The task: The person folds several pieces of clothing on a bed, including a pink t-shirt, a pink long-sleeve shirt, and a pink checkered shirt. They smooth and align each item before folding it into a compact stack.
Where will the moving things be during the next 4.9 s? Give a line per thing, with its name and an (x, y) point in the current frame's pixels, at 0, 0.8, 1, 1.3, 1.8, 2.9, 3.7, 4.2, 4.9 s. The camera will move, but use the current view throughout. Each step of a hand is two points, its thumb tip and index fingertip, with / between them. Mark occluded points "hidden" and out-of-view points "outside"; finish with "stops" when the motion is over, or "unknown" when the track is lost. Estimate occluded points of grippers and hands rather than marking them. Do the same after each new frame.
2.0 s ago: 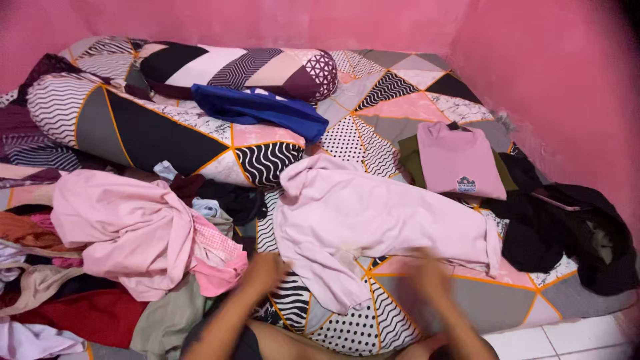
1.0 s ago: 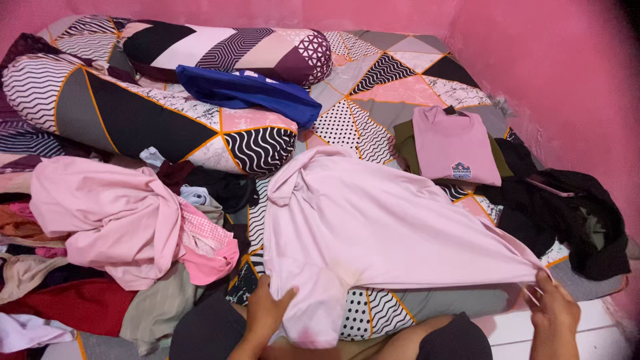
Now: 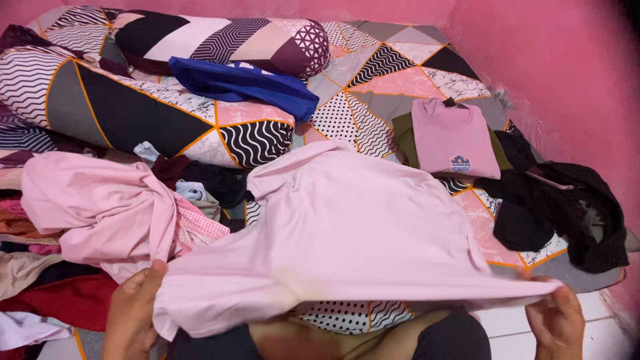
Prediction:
pale pink t-shirt with orange print: (355, 240) (367, 212) (365, 213) (362, 215) (367, 189) (353, 231) (356, 222) (356, 200) (351, 207)
left hand: (159, 266)/(175, 272) (266, 229)/(252, 221) (251, 210)/(244, 206) (245, 232)/(240, 224) (202, 154)/(199, 155) (331, 265)/(330, 238) (257, 270)/(240, 251) (219, 194)/(218, 196) (211, 206)/(209, 205)
right hand: (564, 287)/(541, 282) (463, 261)/(467, 262) (489, 239)/(489, 238) (492, 235)/(489, 234) (531, 157)/(521, 156) (459, 241)/(470, 237) (504, 215)/(499, 215) (515, 168)/(501, 168) (489, 211)/(486, 209)

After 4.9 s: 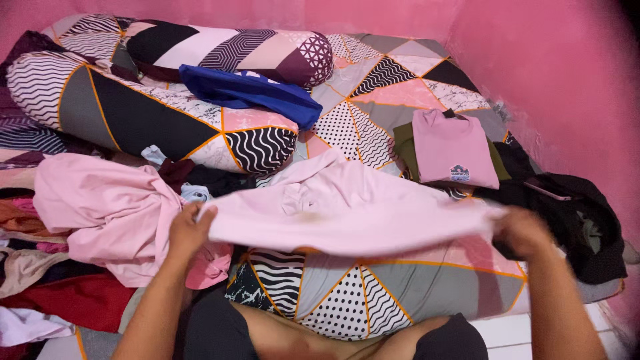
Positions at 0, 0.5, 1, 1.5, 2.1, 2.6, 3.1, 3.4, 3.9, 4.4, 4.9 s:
pale pink t-shirt with orange print: (352, 212) (356, 203) (342, 213) (369, 87) (358, 231) (365, 237) (367, 242) (375, 240) (372, 239) (370, 241) (366, 240)
left hand: (213, 208)/(211, 208) (188, 158)/(189, 161) (195, 188)/(194, 191) (161, 66)/(150, 68) (242, 256)/(234, 253) (237, 273)/(232, 265) (280, 245)/(273, 224) (279, 220)/(273, 212) (277, 260)/(272, 270) (277, 253)/(276, 237) (289, 227)/(285, 224)
right hand: (488, 217)/(485, 216) (533, 176)/(529, 173) (478, 228)/(479, 220) (610, 66)/(611, 64) (486, 245)/(493, 242) (512, 255)/(521, 257) (394, 237)/(393, 243) (321, 230)/(325, 215) (351, 247)/(345, 246) (332, 247)/(340, 238) (407, 216)/(416, 209)

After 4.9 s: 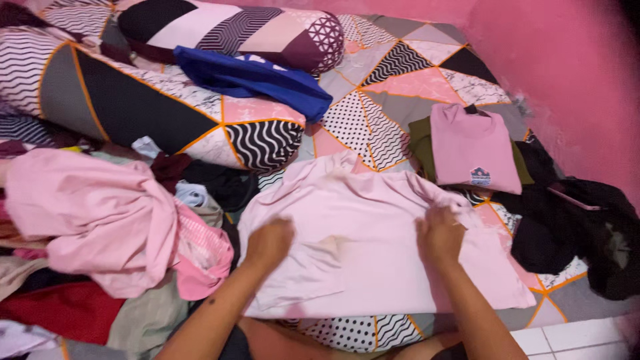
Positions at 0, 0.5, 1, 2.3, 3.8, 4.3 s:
pale pink t-shirt with orange print: (372, 245) (372, 246) (376, 244) (366, 266) (381, 257) (388, 262)
left hand: (292, 231)/(288, 227) (295, 165)/(292, 167) (293, 148)/(295, 153) (272, 234)/(256, 223) (300, 260)/(300, 271) (299, 253)/(292, 247)
right hand: (418, 222)/(428, 215) (457, 177)/(462, 173) (503, 175)/(498, 177) (472, 225)/(474, 217) (333, 302)/(329, 291) (368, 222)/(367, 223)

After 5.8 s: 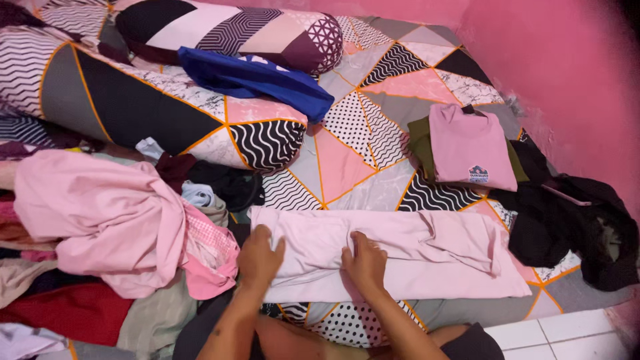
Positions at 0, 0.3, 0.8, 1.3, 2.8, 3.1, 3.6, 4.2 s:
pale pink t-shirt with orange print: (385, 255) (380, 253) (360, 253) (338, 249) (303, 252) (296, 253) (302, 252) (355, 204)
left hand: (287, 240)/(274, 236) (329, 258)/(328, 228) (358, 264)/(356, 234) (351, 222)/(357, 226) (316, 225)/(330, 228) (275, 237)/(269, 230) (291, 240)/(273, 215) (287, 210)/(312, 212)
right hand: (346, 249)/(355, 233) (347, 251)/(353, 224) (456, 243)/(486, 246) (375, 248)/(375, 231) (338, 255)/(339, 236) (314, 255)/(321, 228) (308, 246)/(320, 223) (347, 242)/(338, 218)

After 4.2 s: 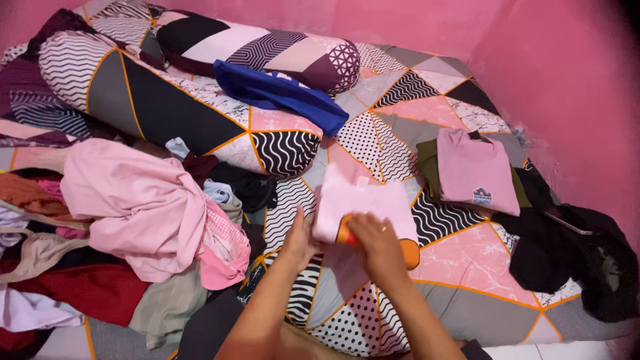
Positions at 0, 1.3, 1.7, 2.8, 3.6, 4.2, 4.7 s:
pale pink t-shirt with orange print: (366, 212) (351, 252) (414, 218) (478, 162) (486, 166) stops
pink shirt with unicorn print: (137, 207) (137, 207) (137, 207) hidden (166, 186) (364, 181) (369, 237)
left hand: (302, 214)/(325, 218) (326, 240)/(310, 238) (396, 205)/(378, 192) (463, 190)/(462, 168) (198, 211)/(187, 195) (343, 256)/(324, 214) (323, 189)/(324, 176)
right hand: (357, 246)/(350, 223) (380, 249)/(392, 257) (447, 218)/(457, 214) (477, 170)/(485, 156) (286, 236)/(286, 223) (384, 192)/(383, 210) (417, 214)/(411, 205)

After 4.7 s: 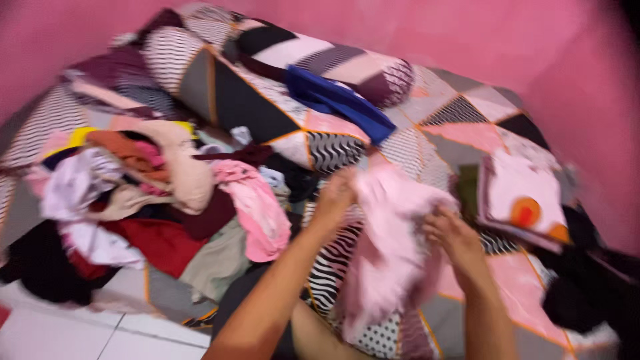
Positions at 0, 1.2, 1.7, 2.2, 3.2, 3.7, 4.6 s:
pink shirt with unicorn print: (390, 240) (402, 294) (416, 275) (428, 251) (355, 255) (358, 240) (409, 160)
left hand: (353, 189)/(355, 177) (393, 261)/(393, 244) (373, 269)/(380, 237) (321, 182)/(322, 165) (272, 189)/(263, 191) (262, 161)/(263, 157) (265, 112)/(257, 98)
right hand: (441, 227)/(435, 218) (475, 276)/(471, 271) (542, 258)/(539, 245) (634, 274)/(631, 259) (488, 295)/(499, 314) (528, 275)/(530, 280) outside

